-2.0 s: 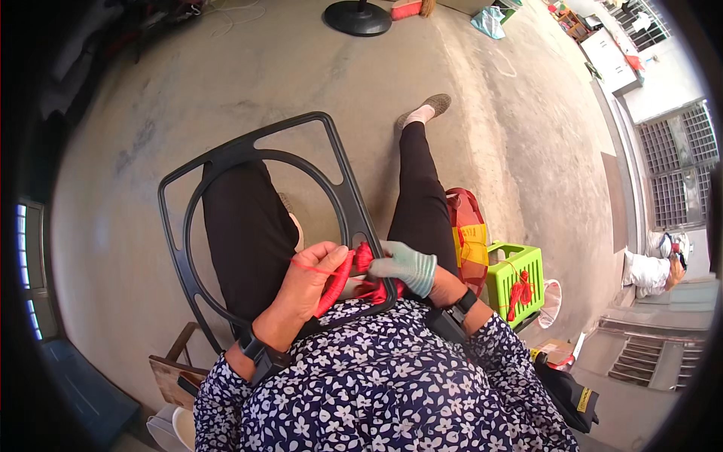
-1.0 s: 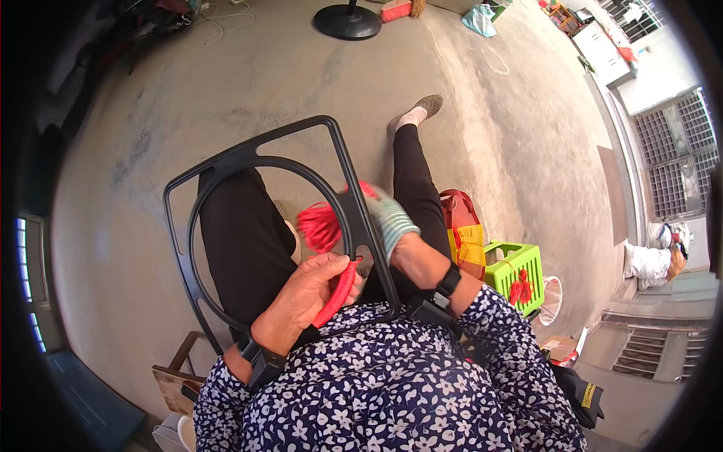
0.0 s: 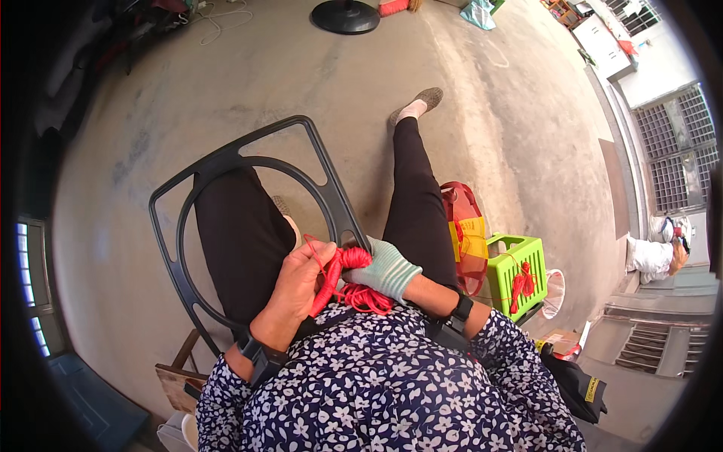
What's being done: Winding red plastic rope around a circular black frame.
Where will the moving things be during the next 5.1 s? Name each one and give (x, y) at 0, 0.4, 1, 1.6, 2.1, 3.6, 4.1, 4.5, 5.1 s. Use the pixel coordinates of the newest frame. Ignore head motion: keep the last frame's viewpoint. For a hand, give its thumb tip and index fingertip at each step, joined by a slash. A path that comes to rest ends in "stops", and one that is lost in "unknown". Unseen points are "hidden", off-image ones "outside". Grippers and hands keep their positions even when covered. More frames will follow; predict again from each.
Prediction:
bundle of red plastic rope: (360, 280) (388, 270) (501, 230) (492, 234) (309, 239) (382, 270) (490, 243) (389, 190) (358, 277)
left hand: (329, 244)/(335, 251) (325, 242)/(331, 250) (316, 237)/(324, 243) (324, 240)/(336, 250) (331, 253)/(344, 259) (326, 238)/(332, 249) (323, 238)/(331, 247) (335, 244)/(339, 253) (331, 241)/(335, 247)
right hand: (347, 274)/(349, 251) (373, 264)/(381, 247) (517, 202)/(503, 209) (491, 206)/(497, 207) (342, 185)/(318, 206) (367, 250)/(358, 249) (495, 210)/(487, 217) (391, 178)/(403, 166) (365, 222)/(342, 212)

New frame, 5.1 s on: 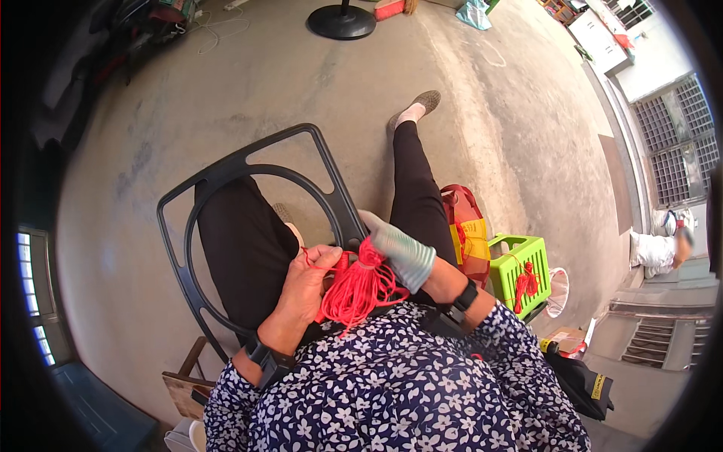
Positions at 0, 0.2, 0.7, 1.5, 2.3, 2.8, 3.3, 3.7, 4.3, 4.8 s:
bundle of red plastic rope: (361, 282) (355, 283) (355, 270) (371, 271) (520, 234) (377, 180) (356, 259) (355, 256) (360, 284) (462, 240)
right hand: (367, 229)/(344, 220) (361, 283)/(349, 246) (350, 275)/(354, 246) (367, 286)/(355, 267) (530, 208)/(515, 207) (396, 174)/(401, 161) (375, 172)/(314, 206) (357, 237)/(355, 239) (349, 274)/(351, 241) (462, 214)/(458, 212)

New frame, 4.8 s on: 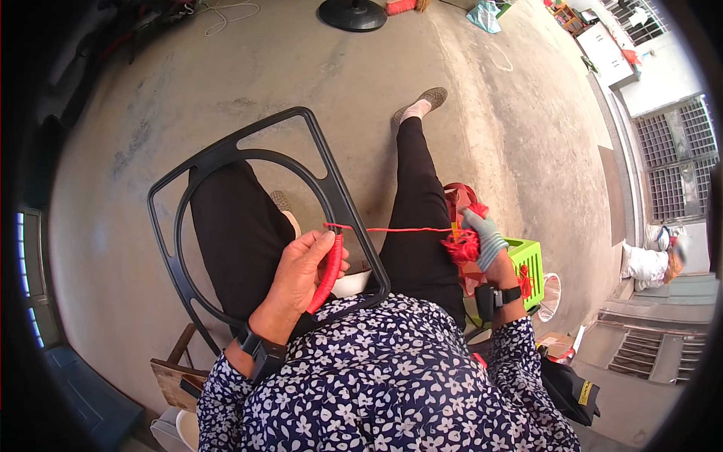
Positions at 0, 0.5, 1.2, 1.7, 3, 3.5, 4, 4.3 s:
black plastic frame with circular ring: (262, 233) (269, 232) (272, 232) (270, 233) (272, 234) (280, 229) (271, 231) (271, 232)
bundle of red plastic rope: (464, 238) (437, 214) (365, 252) (358, 278) (495, 247) (378, 176) (374, 262) (367, 283)
left hand: (327, 232)/(335, 244) (332, 236)/(339, 243) (340, 244)/(348, 240) (334, 235)/(342, 242) (339, 242)/(348, 253) (344, 243)/(349, 253) (339, 238)/(350, 242) (334, 236)/(342, 244)
right hand: (466, 213)/(462, 211) (446, 188)/(443, 182) (368, 188)/(336, 213) (361, 256)/(373, 233) (513, 209)/(493, 220) (374, 179)/(380, 167) (348, 220)/(337, 213) (355, 268)/(358, 257)

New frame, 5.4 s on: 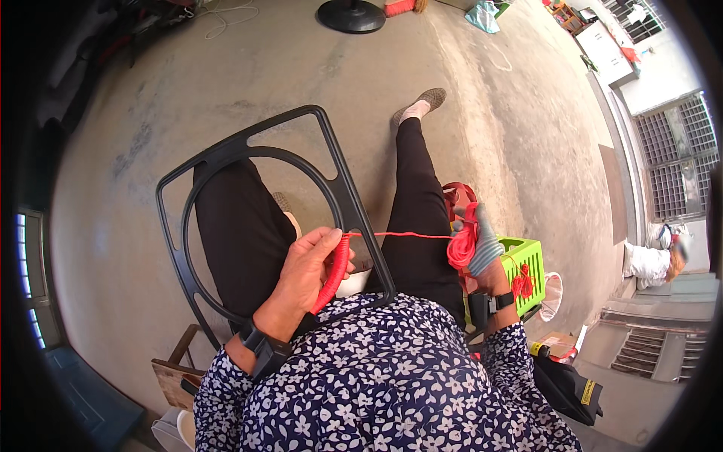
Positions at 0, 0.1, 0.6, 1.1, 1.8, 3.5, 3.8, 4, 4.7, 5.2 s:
black plastic frame with circular ring: (271, 232) (271, 232) (280, 229) (271, 232) (268, 233) (288, 223) (293, 222) (294, 210) (266, 213) (302, 216)
bundle of red plastic rope: (464, 241) (447, 233) (309, 241) (362, 258) (398, 248) (401, 223) (355, 170) (369, 152) (463, 267) (420, 191)
left hand: (333, 232)/(342, 241) (336, 233)/(343, 243) (346, 244)/(356, 251) (338, 235)/(343, 239) (336, 235)/(348, 242) (353, 234)/(365, 248) (364, 240)/(370, 256) (372, 242)/(376, 258) (315, 259)/(298, 274) (332, 301)/(344, 281)
right hand: (477, 208)/(462, 213) (461, 200)/(449, 202) (355, 177)/(333, 208) (341, 233)/(339, 215) (392, 228)/(386, 236) (405, 190)/(394, 191) (369, 136)/(353, 158) (354, 140)/(381, 106) (443, 270)/(441, 256) (395, 168)/(389, 168)

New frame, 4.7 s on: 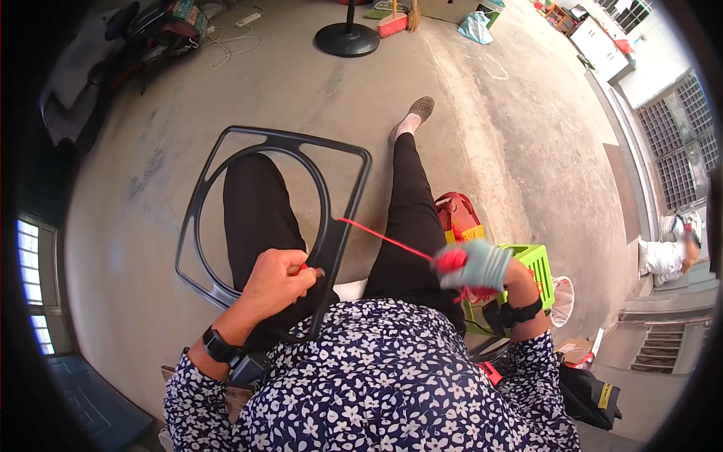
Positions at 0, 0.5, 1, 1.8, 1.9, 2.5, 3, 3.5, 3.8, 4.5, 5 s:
black plastic frame with circular ring: (269, 226) (303, 229) (304, 231) (297, 220) (286, 223) (287, 226) (285, 226) (267, 226) (279, 223) (280, 234) (274, 233)
bundle of red plastic rope: (463, 273) (407, 198) (339, 244) (349, 246) (370, 224) (542, 240) (499, 244) (399, 247) (348, 219) (339, 198) (500, 264)
left hand: (316, 269)/(300, 283) (333, 309)/(345, 291) (360, 278)/(355, 281) (342, 276)/(340, 288) (333, 268)/(335, 282) (340, 264)/(342, 270) (343, 272)/(348, 267) (309, 253)/(321, 255) (331, 261)/(338, 269) (321, 258)/(335, 275) (322, 249)/(336, 268)
right hand: (443, 277)/(441, 265) (381, 177)/(378, 179) (320, 259)/(333, 232) (348, 249)/(340, 243) (373, 196)/(361, 204) (562, 216)/(544, 215) (520, 215)/(495, 215) (402, 231)/(397, 226) (347, 201)/(329, 188) (372, 179)/(362, 179) (517, 229)/(496, 244)

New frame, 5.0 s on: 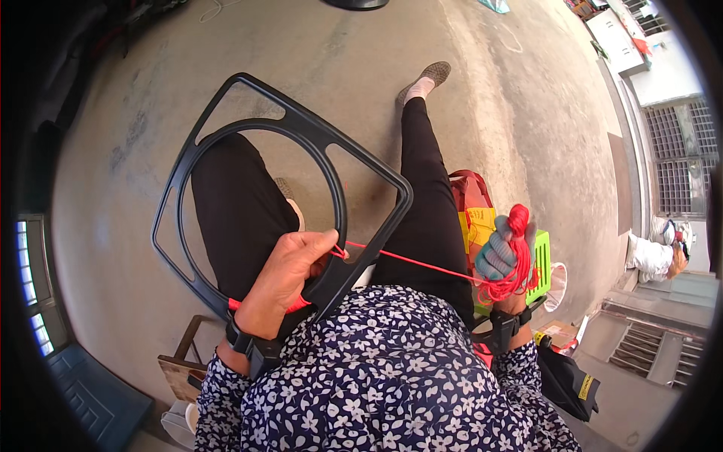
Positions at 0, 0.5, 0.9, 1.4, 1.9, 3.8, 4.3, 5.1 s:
black plastic frame with circular ring: (271, 209) (273, 206) (285, 206) (286, 207) (285, 208) (282, 213) (284, 211) (292, 209)
bundle of red plastic rope: (514, 254) (451, 234) (361, 230) (363, 227) (352, 207) (413, 180) (479, 265) (363, 239)
left hand: (327, 228)/(341, 249) (338, 247)/(339, 254) (352, 248)/(348, 266) (339, 226)/(347, 256) (341, 229)/(348, 254) (341, 250)/(353, 258) (347, 244)/(354, 254) (361, 248)/(362, 261)
right hand: (534, 220)/(513, 234) (463, 209)/(446, 210) (353, 214)/(336, 181) (356, 189)/(330, 211) (363, 167)/(344, 173) (448, 160)/(427, 159) (497, 232)/(470, 244) (364, 221)/(340, 200)

